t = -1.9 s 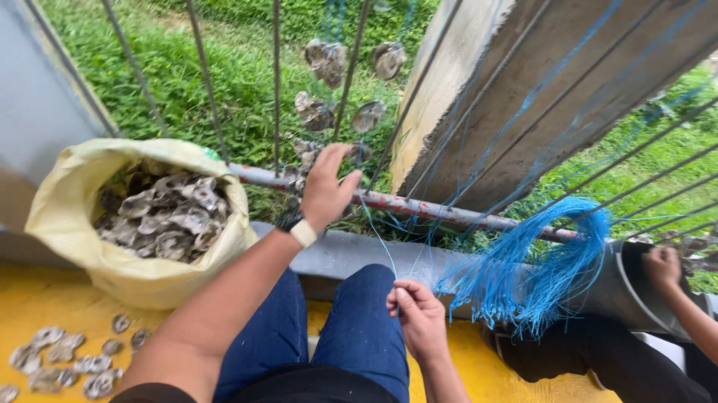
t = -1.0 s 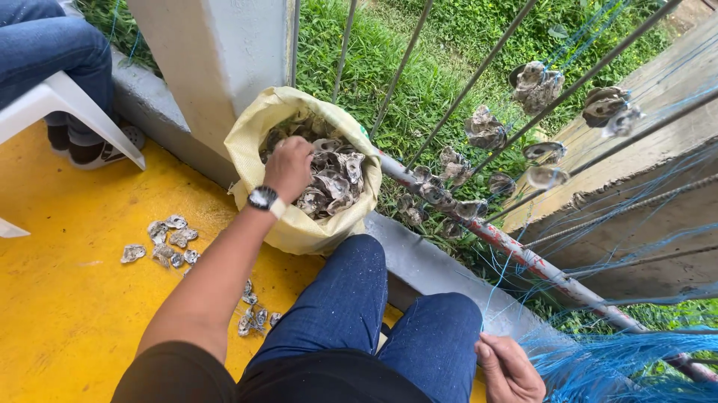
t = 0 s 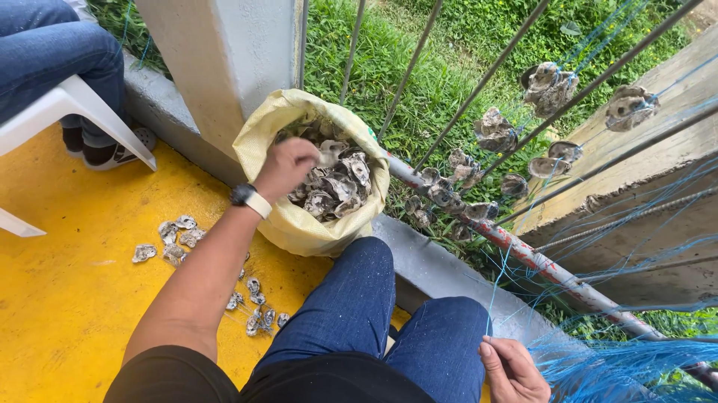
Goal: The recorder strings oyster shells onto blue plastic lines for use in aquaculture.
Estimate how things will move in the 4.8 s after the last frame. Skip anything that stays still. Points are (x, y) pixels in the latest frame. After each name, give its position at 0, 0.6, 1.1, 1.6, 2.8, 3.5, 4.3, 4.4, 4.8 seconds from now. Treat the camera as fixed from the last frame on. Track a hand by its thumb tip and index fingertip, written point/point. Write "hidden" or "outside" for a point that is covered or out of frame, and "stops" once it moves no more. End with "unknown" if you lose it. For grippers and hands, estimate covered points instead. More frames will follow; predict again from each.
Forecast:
blue plastic line: (492, 300) (499, 297) (487, 281) (486, 293) (488, 292) (495, 271) (503, 299) (474, 284) (468, 273)
small white oyster shell: hidden hidden hidden hidden hidden (425, 254) (457, 299) (472, 322) (465, 343)
left hand: (310, 160)/(315, 157) (304, 119)/(305, 121) (303, 113)/(302, 112) (301, 124)/(299, 121) (308, 117)/(308, 107) (411, 266)/(421, 224) (443, 311)/(449, 294) (457, 342)/(468, 324) (475, 340)/(496, 323)
right hand: (484, 345)/(488, 338) (484, 342)/(487, 336) (469, 332)/(474, 327) (464, 336)/(466, 327) (468, 338)/(473, 333) (463, 310)/(467, 302) (473, 336)/(477, 329) (466, 333)/(467, 326) (470, 340)/(467, 331)

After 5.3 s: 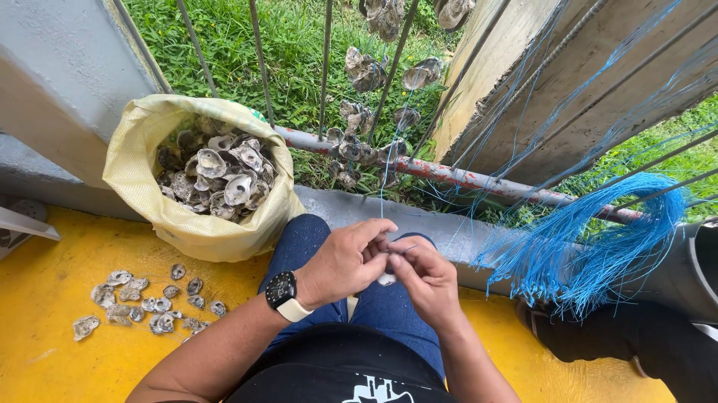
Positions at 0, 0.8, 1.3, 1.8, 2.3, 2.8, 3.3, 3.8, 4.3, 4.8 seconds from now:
blue plastic line: (381, 205) (407, 249) (408, 249) (432, 195) (426, 182) (423, 220) (410, 251) (410, 254) (419, 217) (424, 192)
small white oyster shell: (387, 275) (414, 206) (416, 200) (415, 213) (417, 209) (416, 205) (430, 217) (426, 213) (395, 166) (395, 166)
left hand: (388, 256)/(394, 229) (405, 212)/(412, 204) (411, 200)/(416, 198) (416, 198)/(415, 196) (415, 197)/(413, 194) (413, 192)/(412, 192) (424, 205)/(428, 195) (426, 199)/(424, 202) (396, 202)/(390, 176) (316, 226)/(315, 214)
right hand: (397, 264)/(395, 246) (405, 295)/(401, 293) (405, 297)/(401, 295) (450, 217)/(452, 215) (429, 172)/(431, 170) (431, 239)/(433, 226) (411, 281)/(411, 278) (405, 288)/(404, 285) (417, 262)/(416, 258) (435, 221)/(431, 210)

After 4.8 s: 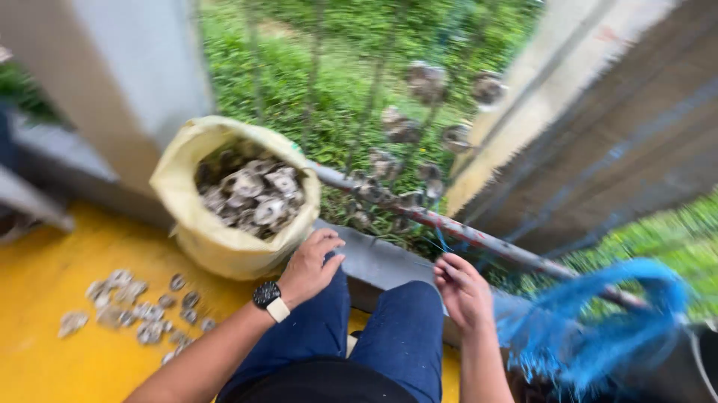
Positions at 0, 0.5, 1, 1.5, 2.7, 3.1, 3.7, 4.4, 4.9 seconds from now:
blue plastic line: (441, 238) (429, 251) (421, 256) (407, 260) (416, 264) (415, 262) (420, 263) (407, 257) (393, 309)
oval gray oyster shell: (247, 182) (247, 182) (256, 176) (340, 258) (344, 262) (348, 263) (378, 304) (387, 299) (391, 285)
left hand: (340, 256)/(339, 244) (235, 185)/(229, 177) (253, 176)/(257, 171) (345, 257)/(358, 248) (348, 261)/(362, 253) (355, 258)/(366, 254) (386, 298)/(399, 286) (393, 293)/(399, 280) (388, 281)/(395, 273)
right hand: (449, 267)/(446, 257) (436, 293)/(434, 288) (416, 297)/(413, 290) (392, 303)/(389, 296) (396, 309)/(393, 303) (400, 305)/(397, 301) (397, 302)/(395, 292) (403, 314)/(404, 304) (407, 317)/(399, 320)

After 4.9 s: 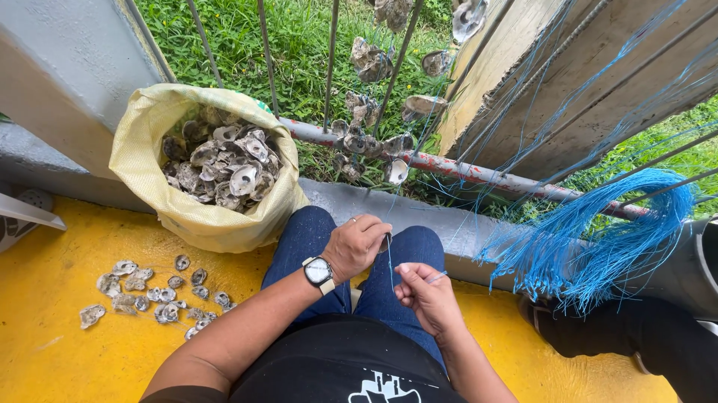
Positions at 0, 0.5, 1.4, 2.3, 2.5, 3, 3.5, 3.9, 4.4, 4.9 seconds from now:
blue plastic line: (390, 263) (388, 262) (397, 217) (390, 271) (395, 262) (411, 254) (424, 225) (419, 215) (391, 189) (399, 194)
oval gray oyster shell: (386, 240) (389, 239) (392, 254) (394, 247) (397, 242) (390, 239) (381, 200) stops
large jagged oyster shell: hidden hidden hidden hidden hidden hidden hidden (204, 141) (271, 169) (340, 204)
left hand: (380, 236)/(387, 227) (383, 234)/(390, 224) (392, 240)/(391, 224) (394, 240)/(396, 228) (401, 246)/(402, 234) (402, 229)/(396, 221) (188, 139)/(193, 131) (196, 143)/(196, 144) (248, 166)/(259, 157) (323, 201)/(334, 195)
right hand: (405, 268)/(398, 273) (386, 282)/(389, 285) (405, 218)/(398, 217) (394, 278)/(391, 275) (396, 278)/(394, 275) (399, 279)/(398, 274) (430, 252)/(430, 238) (426, 246)/(425, 237) (381, 234)/(380, 227) (379, 239)/(380, 237)

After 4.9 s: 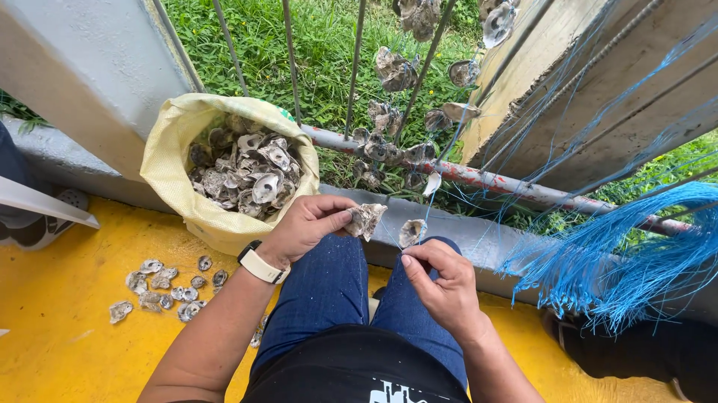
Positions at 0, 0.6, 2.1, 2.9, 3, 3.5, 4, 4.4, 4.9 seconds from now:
blue plastic line: (427, 213) (426, 201) (430, 243) (443, 224) (444, 224) (460, 215) (450, 228) (454, 227) (458, 228)
large jagged oyster shell: (365, 219) (400, 241) (414, 272) (409, 282) (413, 283) (411, 287) (420, 274) (411, 269) (409, 255)
left hand: (348, 216)/(360, 209) (380, 264)/(399, 249) (406, 266)/(406, 260) (416, 266)/(418, 262) (418, 268)/(419, 264) (412, 270)/(414, 265) (416, 269)/(425, 259) (410, 263)/(412, 261) (402, 259)/(402, 258)
right hand: (405, 259)/(406, 256) (424, 261)/(417, 255) (424, 255)/(419, 258) (424, 262)/(422, 264) (425, 262)/(423, 264) (422, 273)/(424, 267) (429, 258)/(426, 262) (421, 266)/(419, 263) (424, 259)/(434, 268)

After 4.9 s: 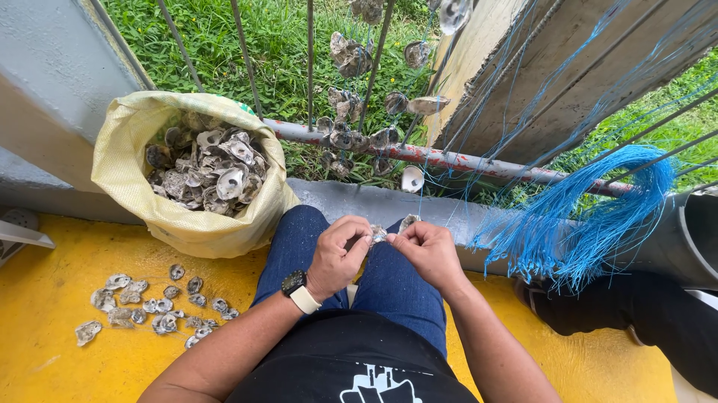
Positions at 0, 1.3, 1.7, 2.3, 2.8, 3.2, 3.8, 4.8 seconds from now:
blue plastic line: (420, 205) (403, 199) (402, 203) (393, 196) (401, 199) (418, 213) (419, 208) (380, 155)
large jagged oyster shell: (376, 235) (384, 268) (376, 265) (375, 260) (378, 260) (377, 259) (371, 277) (365, 217)
left hand: (368, 239)/(368, 238) (375, 241)/(376, 237) (372, 265)/(384, 247) (375, 240)/(374, 234) (373, 235)/(373, 235) (369, 236)/(362, 239) (380, 261)/(382, 265) (359, 220)/(359, 206)
right hand: (391, 238)/(402, 246) (385, 247)/(383, 247) (383, 253)/(381, 252) (388, 241)/(386, 240) (382, 238)/(381, 238) (385, 249)/(389, 248) (385, 254)/(393, 255) (386, 260)/(394, 250)

